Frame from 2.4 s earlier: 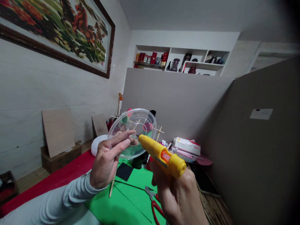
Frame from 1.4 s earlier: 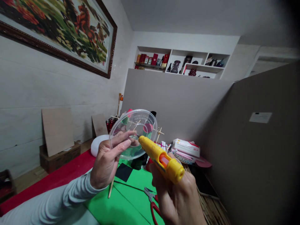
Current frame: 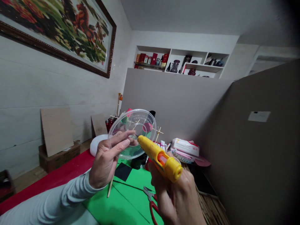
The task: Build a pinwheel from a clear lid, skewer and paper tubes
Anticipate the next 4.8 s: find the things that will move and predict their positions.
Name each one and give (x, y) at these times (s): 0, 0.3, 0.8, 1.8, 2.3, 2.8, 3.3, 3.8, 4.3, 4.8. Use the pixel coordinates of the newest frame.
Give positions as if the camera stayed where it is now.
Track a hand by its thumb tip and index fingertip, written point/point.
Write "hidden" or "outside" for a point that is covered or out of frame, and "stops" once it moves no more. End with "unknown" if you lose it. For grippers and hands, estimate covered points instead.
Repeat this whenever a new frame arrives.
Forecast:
left hand: (131, 139)/(134, 132) (132, 138)/(134, 132) (132, 139)/(134, 133) (131, 139)/(134, 133) (133, 139)/(136, 133) (135, 140)/(138, 132) (136, 141)/(138, 132) (136, 144)/(138, 133) (136, 143)/(141, 133) (136, 139)/(139, 135)
right hand: (155, 167)/(149, 173) (155, 166)/(149, 172) (155, 166)/(149, 174) (155, 167)/(150, 173) (157, 167)/(152, 173) (157, 163)/(152, 169) stops

